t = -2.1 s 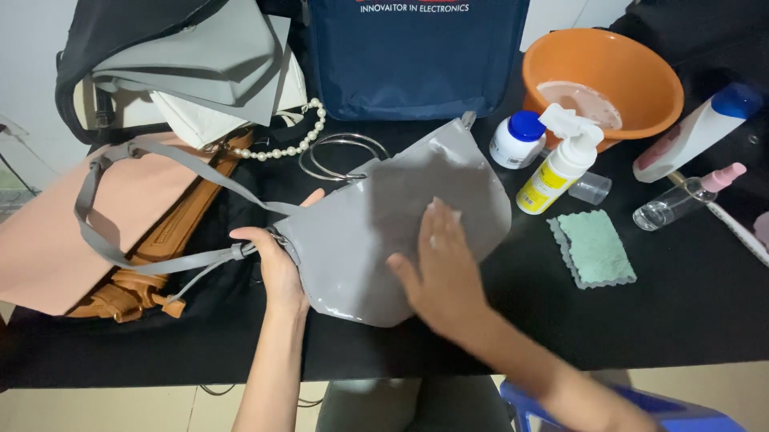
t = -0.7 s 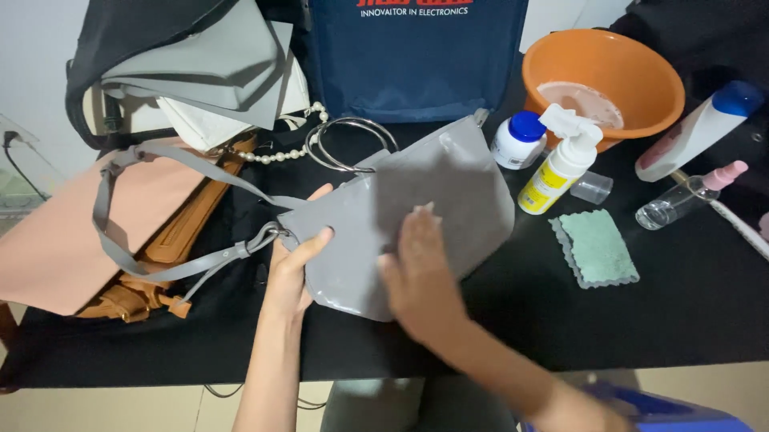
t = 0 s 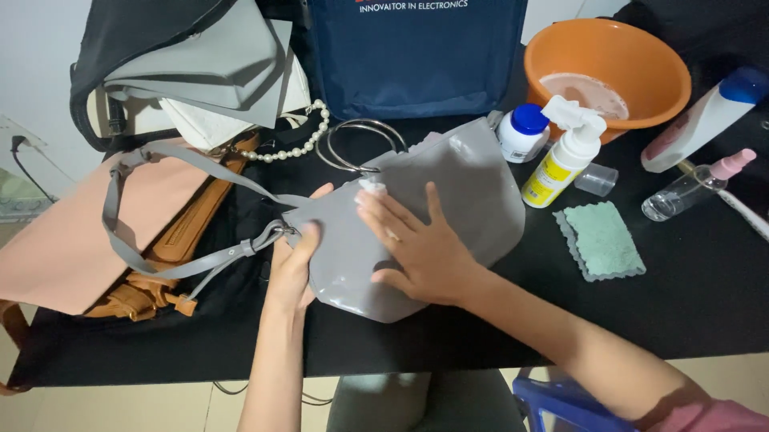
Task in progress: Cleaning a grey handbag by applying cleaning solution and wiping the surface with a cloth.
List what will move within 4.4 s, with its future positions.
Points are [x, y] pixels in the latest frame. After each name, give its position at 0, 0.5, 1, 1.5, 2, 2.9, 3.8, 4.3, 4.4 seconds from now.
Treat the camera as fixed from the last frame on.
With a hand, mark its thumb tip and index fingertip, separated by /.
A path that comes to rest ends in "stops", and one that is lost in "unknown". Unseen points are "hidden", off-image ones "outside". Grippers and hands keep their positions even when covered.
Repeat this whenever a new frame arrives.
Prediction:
grey handbag with ring handles: [406, 226] [396, 229] [407, 230] [403, 231] [400, 227] [389, 236] stops
white wiping cloth: [373, 191] [462, 171] [442, 164] [468, 153] [444, 149] [466, 149] [448, 243] [369, 265] [321, 310]
left hand: [303, 223]/[327, 192] [331, 228]/[322, 187] [334, 229]/[326, 186] [334, 231]/[327, 189] [335, 232]/[329, 190] [325, 244]/[314, 201] [313, 245]/[303, 213] [296, 252]/[290, 209] [297, 252]/[291, 208]
right hand: [365, 283]/[357, 212] [442, 221]/[442, 174] [430, 200]/[424, 166] [438, 196]/[446, 151] [417, 191]/[431, 156] [470, 203]/[458, 167] [474, 295]/[450, 258] [350, 345]/[351, 274] [326, 391]/[317, 320]

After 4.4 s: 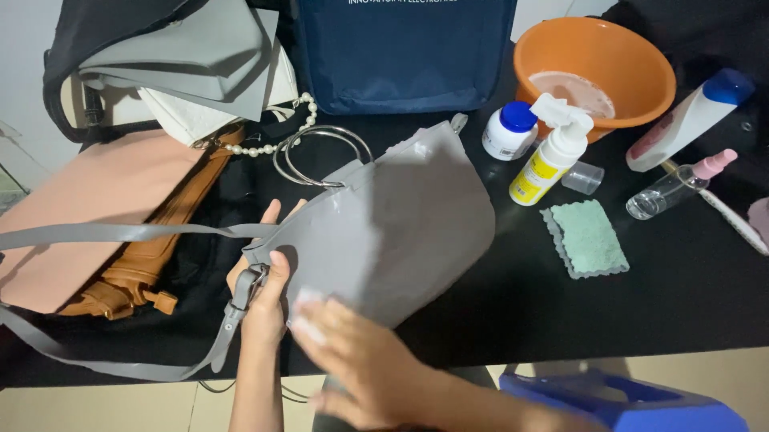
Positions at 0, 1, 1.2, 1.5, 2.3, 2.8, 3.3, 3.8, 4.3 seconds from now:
grey handbag with ring handles: [382, 235] [384, 237] [383, 236] [385, 235] [390, 224] [392, 227] [402, 231] stops
white wiping cloth: [308, 312] [416, 221] [397, 256] [328, 320] [304, 217] [310, 298] [424, 264] [439, 229] [445, 172]
left hand: [282, 252]/[277, 206] [283, 241]/[286, 206] [287, 248]/[283, 209] [279, 250]/[281, 208] [260, 269]/[250, 266] [259, 261]/[301, 196] [323, 233]/[312, 196] [323, 236]/[315, 210] [316, 238]/[313, 210]
right hand: [312, 396]/[303, 322] [391, 270]/[404, 222] [372, 320]/[382, 262] [319, 404]/[317, 334] [278, 323]/[284, 236] [345, 365]/[303, 321] [453, 320]/[422, 277] [406, 293]/[418, 240] [480, 241]/[479, 207]

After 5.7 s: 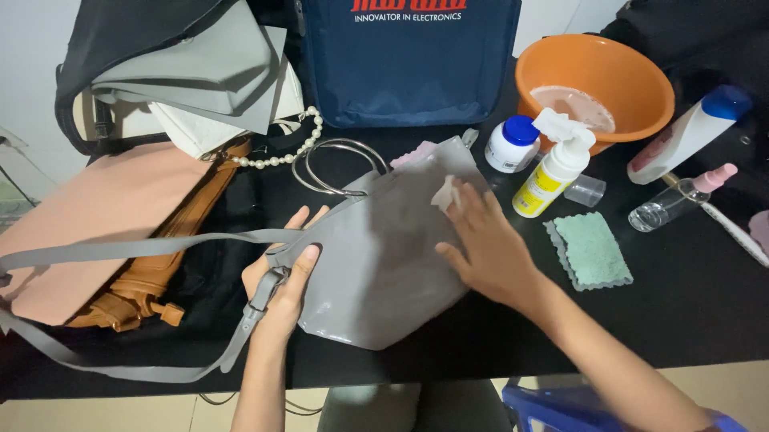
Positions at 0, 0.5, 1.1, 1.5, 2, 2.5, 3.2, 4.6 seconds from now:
white wiping cloth: [449, 194] [360, 317] [322, 217] [352, 298] [496, 214] [385, 275] [366, 284] [414, 179]
left hand: [315, 245]/[318, 227] [307, 240]/[309, 214] [248, 252]/[293, 208] [253, 244]/[313, 209] [259, 244]/[314, 209] [266, 239]/[307, 205] [265, 236]/[303, 205] [253, 243]/[307, 208]
right hand: [437, 247]/[442, 198] [397, 381]/[364, 330] [297, 311]/[289, 230] [360, 381]/[324, 316] [475, 273]/[480, 216] [385, 355]/[370, 289] [336, 367]/[349, 292] [382, 210]/[394, 175]

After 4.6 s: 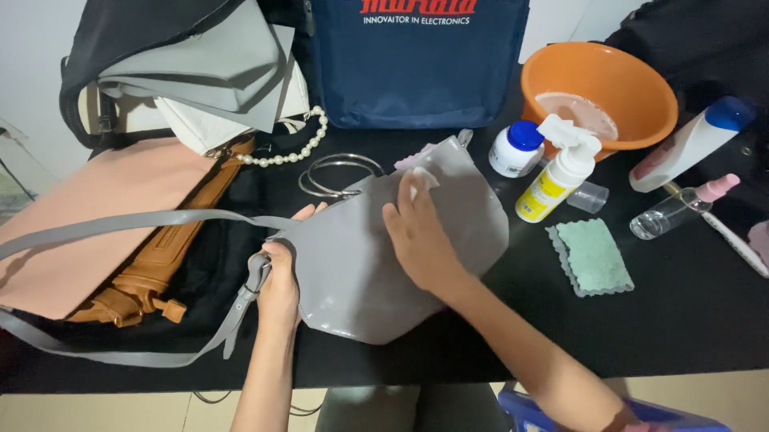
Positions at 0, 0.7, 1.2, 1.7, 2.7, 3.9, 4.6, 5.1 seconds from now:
white wiping cloth: [422, 182] [316, 274] [485, 193] [346, 258] [483, 206] [426, 178] [427, 188] [487, 124]
left hand: [262, 242]/[315, 209] [242, 248]/[306, 206] [242, 251]/[314, 210] [240, 248]/[307, 206] [235, 259]/[313, 211] [253, 254]/[314, 214] [249, 245]/[305, 209] [250, 244]/[304, 210]
right hand: [390, 212]/[401, 177] [296, 370]/[291, 292] [462, 242]/[471, 193] [304, 345]/[316, 270] [461, 245]/[467, 211] [405, 207]/[408, 172] [450, 193]/[426, 161] [475, 128]/[475, 124]

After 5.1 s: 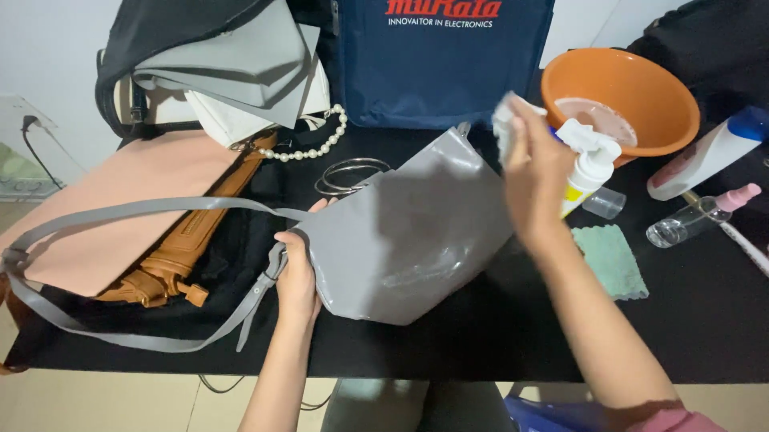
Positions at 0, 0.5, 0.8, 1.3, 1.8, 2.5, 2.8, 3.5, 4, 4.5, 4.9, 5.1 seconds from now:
white wiping cloth: [509, 126] [447, 144] [392, 173] [335, 248] [502, 205] [479, 198] [401, 252] [444, 225] [350, 255] [481, 234] [746, 298] [678, 285]
left hand: [276, 233]/[326, 204] [276, 233]/[328, 205] [280, 229]/[323, 208] [277, 231]/[323, 216] [287, 233]/[333, 210] [288, 238]/[333, 212] [286, 234]/[326, 208] [284, 235]/[330, 211] [289, 222]/[324, 208] [288, 238]/[325, 211] stops
right hand: [497, 130]/[497, 126] [421, 176]/[423, 152] [394, 200]/[386, 173] [334, 314]/[311, 270] [479, 239]/[472, 204] [469, 232]/[470, 206] [410, 302]/[391, 271] [441, 256]/[441, 229] [352, 310]/[343, 271] [505, 240]/[494, 219] [739, 301]/[740, 261] [673, 278]/[672, 233]

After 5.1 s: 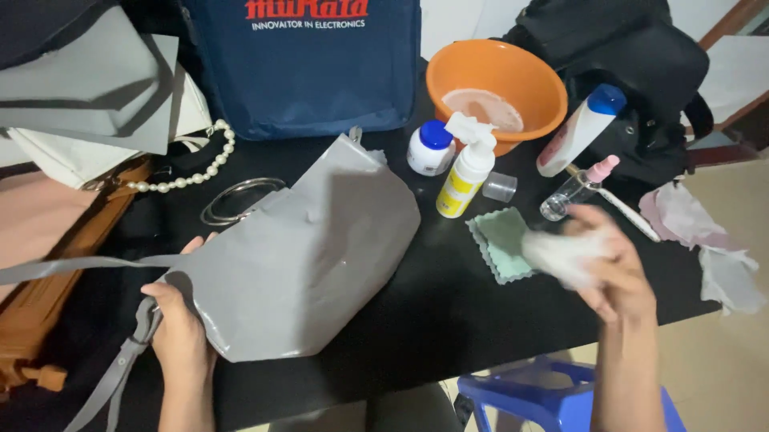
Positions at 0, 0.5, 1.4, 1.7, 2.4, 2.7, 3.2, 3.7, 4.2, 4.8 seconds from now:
grey handbag with ring handles: [300, 257] [303, 252] [288, 257] [268, 286] [379, 251] [343, 259] [267, 312] [271, 307] [318, 277] [318, 269]
white wiping cloth: [567, 254] [557, 237] [523, 245] stops
left hand: [147, 283]/[201, 239] [148, 281]/[202, 238] [142, 285]/[194, 242] [54, 326]/[153, 265] [44, 129]/[167, 158] [195, 233]/[231, 215] [234, 330]/[225, 267] [233, 326]/[210, 268] [269, 309]/[248, 257] [183, 323]/[196, 336]
right hand: [560, 250]/[555, 207] [553, 223]/[558, 190] [556, 206]/[541, 198] [422, 241]/[433, 181] [492, 268]/[495, 281] [417, 333]/[423, 303] outside [303, 287]/[343, 229] [381, 283]/[370, 244] [385, 272]/[399, 243]

